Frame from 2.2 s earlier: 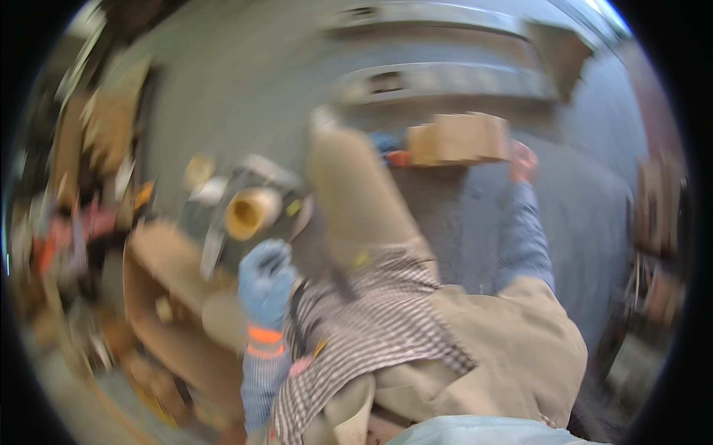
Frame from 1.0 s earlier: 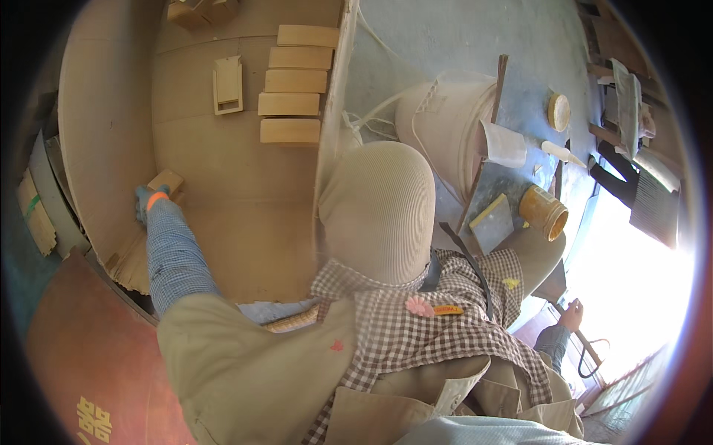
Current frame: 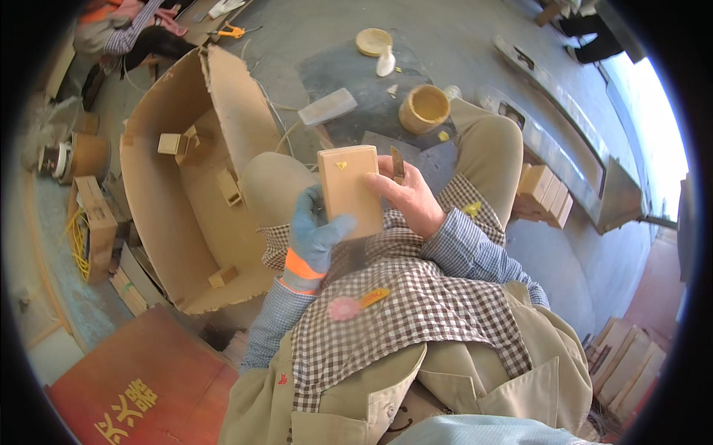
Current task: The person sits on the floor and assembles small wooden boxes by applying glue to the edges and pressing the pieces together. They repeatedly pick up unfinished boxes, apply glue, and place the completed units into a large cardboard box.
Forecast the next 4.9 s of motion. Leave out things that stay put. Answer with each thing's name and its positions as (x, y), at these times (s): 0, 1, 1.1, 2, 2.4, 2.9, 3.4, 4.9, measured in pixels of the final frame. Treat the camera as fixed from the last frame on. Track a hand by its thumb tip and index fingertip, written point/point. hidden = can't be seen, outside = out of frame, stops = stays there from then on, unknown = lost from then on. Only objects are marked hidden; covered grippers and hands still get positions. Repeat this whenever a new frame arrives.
small wooden box: (351, 191) (395, 190) (397, 187) (409, 168) (414, 165) (513, 202) (563, 209) (556, 211)
thin metal scraper: (398, 165) (437, 177) (438, 181) (457, 171) (462, 166) hidden hidden hidden
left hand: (350, 218)/(334, 189) (388, 203)/(379, 172) (386, 198)/(387, 175) (415, 165)/(415, 159) (408, 148)/(417, 155) (483, 213)/(469, 174) (417, 170)/(409, 161) (433, 172)/(422, 162)
right hand: (370, 177)/(357, 168) (409, 207)/(400, 164) (410, 210)/(400, 166) (449, 166)/(420, 164) (453, 164)/(425, 163) (526, 205)/(521, 191) (550, 194)/(563, 201) (552, 220)/(556, 224)

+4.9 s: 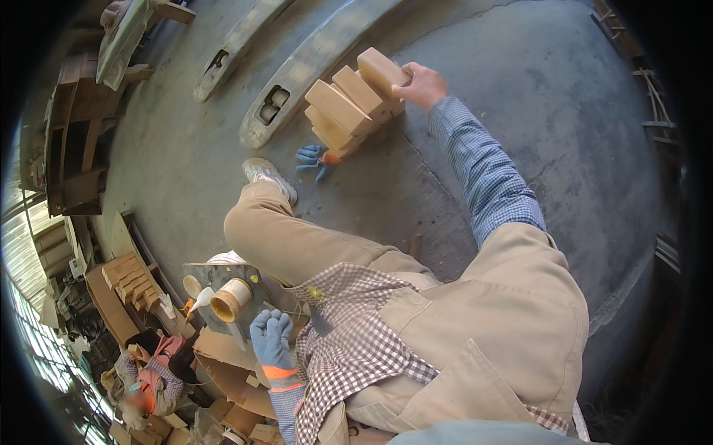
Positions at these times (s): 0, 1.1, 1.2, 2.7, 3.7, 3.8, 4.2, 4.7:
small wooden box: (382, 73) (376, 76) (379, 76) hidden hidden hidden hidden (312, 152)
thin metal scraper: hidden hidden hidden (198, 51) (172, 208) (175, 201) (152, 170) (239, 206)
left hand: (270, 322)/(266, 313) (276, 318)/(272, 310) (277, 320)/(272, 312) (304, 367)/(304, 366) (294, 360)/(291, 361) (282, 358)/(279, 358) (245, 375)/(247, 375) (177, 359)/(173, 355)
right hand: (393, 87)/(404, 72) (375, 76)/(379, 74) (375, 74)/(380, 74) (182, 81)/(194, 75) (173, 224)/(183, 220) (176, 216)/(187, 213) (145, 185)/(165, 192) (121, 202)/(138, 200)

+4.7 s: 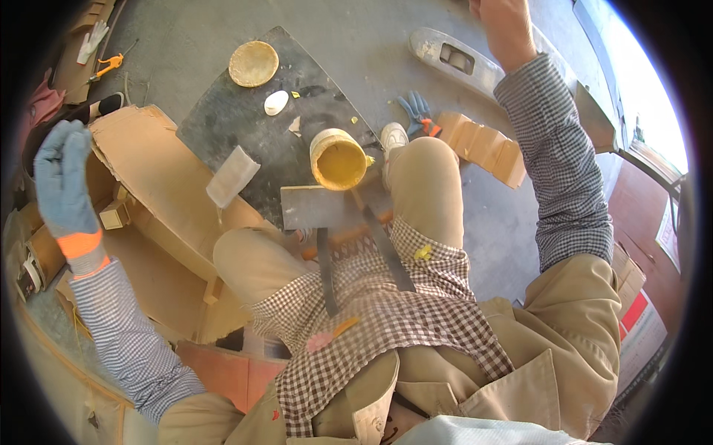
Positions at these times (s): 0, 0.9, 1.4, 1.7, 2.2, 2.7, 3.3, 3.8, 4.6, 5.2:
thin metal scraper: (525, 184) (441, 239) (469, 271) (465, 308) (506, 322) hidden hidden hidden hidden hidden
open square cardboard box: hidden (545, 295) (545, 295) (545, 295) (545, 295) (545, 295) (545, 295) (545, 295) (540, 305) (524, 331)
left hand: (74, 146)/(71, 129) (147, 320)/(139, 332) (212, 291)/(207, 287) (306, 147)/(298, 141) (509, 314)/(511, 306) (534, 305)/(531, 301) (560, 305)/(556, 301) (580, 328)/(581, 324) (580, 321)/(578, 318) (567, 310)/(565, 306)
right hand: outside (436, 234)/(420, 239) (469, 267)/(452, 265) (474, 304)/(461, 292) (515, 321)/(515, 305) (548, 305)/(545, 290) (508, 325)/(504, 320) (541, 327)/(541, 330) (541, 313)/(541, 313) (532, 333)/(533, 332)

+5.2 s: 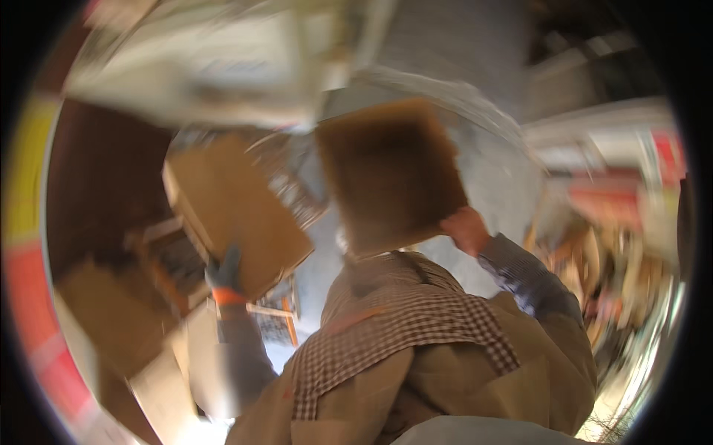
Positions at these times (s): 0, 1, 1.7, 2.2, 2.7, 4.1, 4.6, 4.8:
open square cardboard box: (390, 176) (457, 254) (432, 244) (395, 212) (404, 241) (296, 192) (371, 182) (374, 183)
orange air blow gun with hose: (176, 305) (176, 305) (176, 305) (176, 305) (176, 305) (176, 305) (224, 256) (223, 257)
left hand: (229, 250)/(221, 243) (370, 170)/(358, 156) (400, 217)/(397, 201) (339, 205)/(323, 189) (371, 275)/(363, 253) (216, 352)/(216, 346) (251, 259)/(238, 263) (240, 252)/(225, 259)
right hand: (451, 232)/(446, 232) (432, 299)/(435, 297) (416, 309)/(418, 309) (439, 296)/(427, 292) (412, 300)/(413, 296) (394, 248)/(382, 244) (440, 246)/(433, 243) (436, 239)/(430, 237)

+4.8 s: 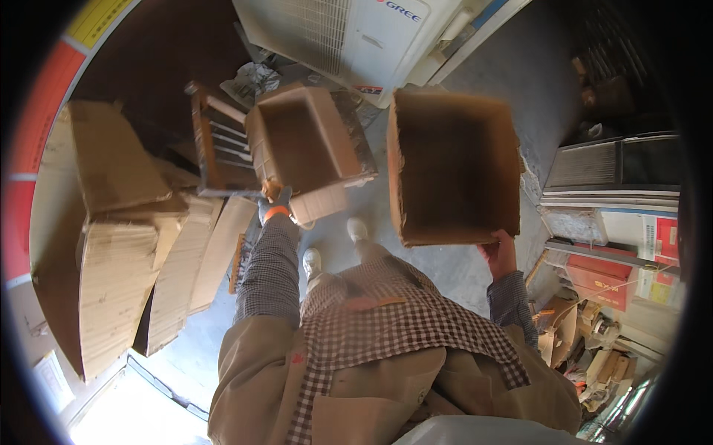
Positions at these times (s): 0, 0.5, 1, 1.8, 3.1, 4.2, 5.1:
small cardboard box with flaps: (305, 150) (297, 152) (298, 147) (340, 131) (321, 139) hidden hidden
open square cardboard box: (455, 167) (431, 156) (350, 119) (319, 139) (319, 139) (319, 139) hidden
large newspaper-lined cardboard box: (102, 234) (102, 234) (102, 234) (102, 234) (102, 234) (130, 266) (353, 385)
orange air blow gun with hose: (271, 191) (262, 209) (196, 264) (245, 150) (264, 100) hidden hidden
left hand: (287, 195)/(265, 199) (277, 211)/(265, 214) (225, 285)/(215, 276) (264, 177)/(256, 178) (266, 122)/(256, 125) (119, 363)/(118, 360) (376, 434)/(375, 438)
right hand: (494, 230)/(489, 228) (479, 208)/(475, 201) (385, 163)/(386, 164) (377, 115)/(369, 87) (324, 96)/(334, 96) (193, 176)/(193, 181) (239, 439)/(235, 419)

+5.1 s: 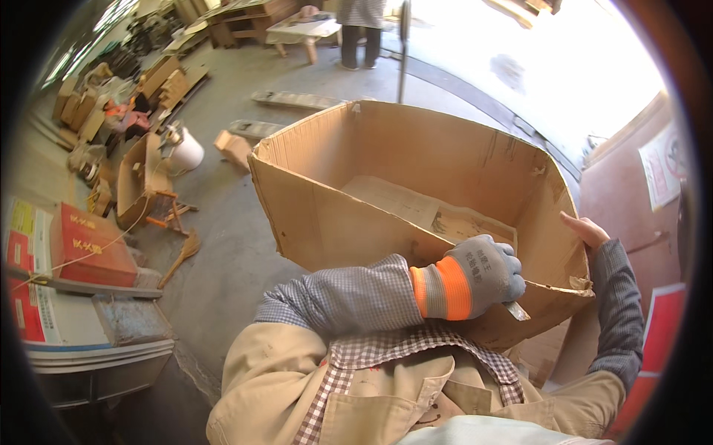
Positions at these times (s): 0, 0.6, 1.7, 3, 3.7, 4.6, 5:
small wooden box: hidden hidden (246, 146) (263, 164) (269, 102) (355, 143) (361, 155)
thin metal scraper: (516, 310) (343, 133) (195, 174) hidden hidden (355, 128) (371, 141)
large newspaper-lined cardboard box: (421, 217) (313, 138) (334, 114) (331, 129) stops
stack of small wooden boxes: hidden hidden (238, 143) (252, 163) (256, 103) (349, 134) (362, 145)
left hand: (496, 296)/(499, 292) (317, 127)/(320, 130) (207, 180)/(200, 179) (244, 171)/(247, 178) (237, 117)/(243, 123) (355, 128)/(355, 135) (371, 139)/(373, 146)
right hand: (563, 217)/(555, 229) (454, 126)/(449, 136) (318, 160)/(320, 168) (274, 171)/(270, 176) (280, 119)/(276, 126) (365, 151)/(360, 152) (364, 168)/(366, 173)

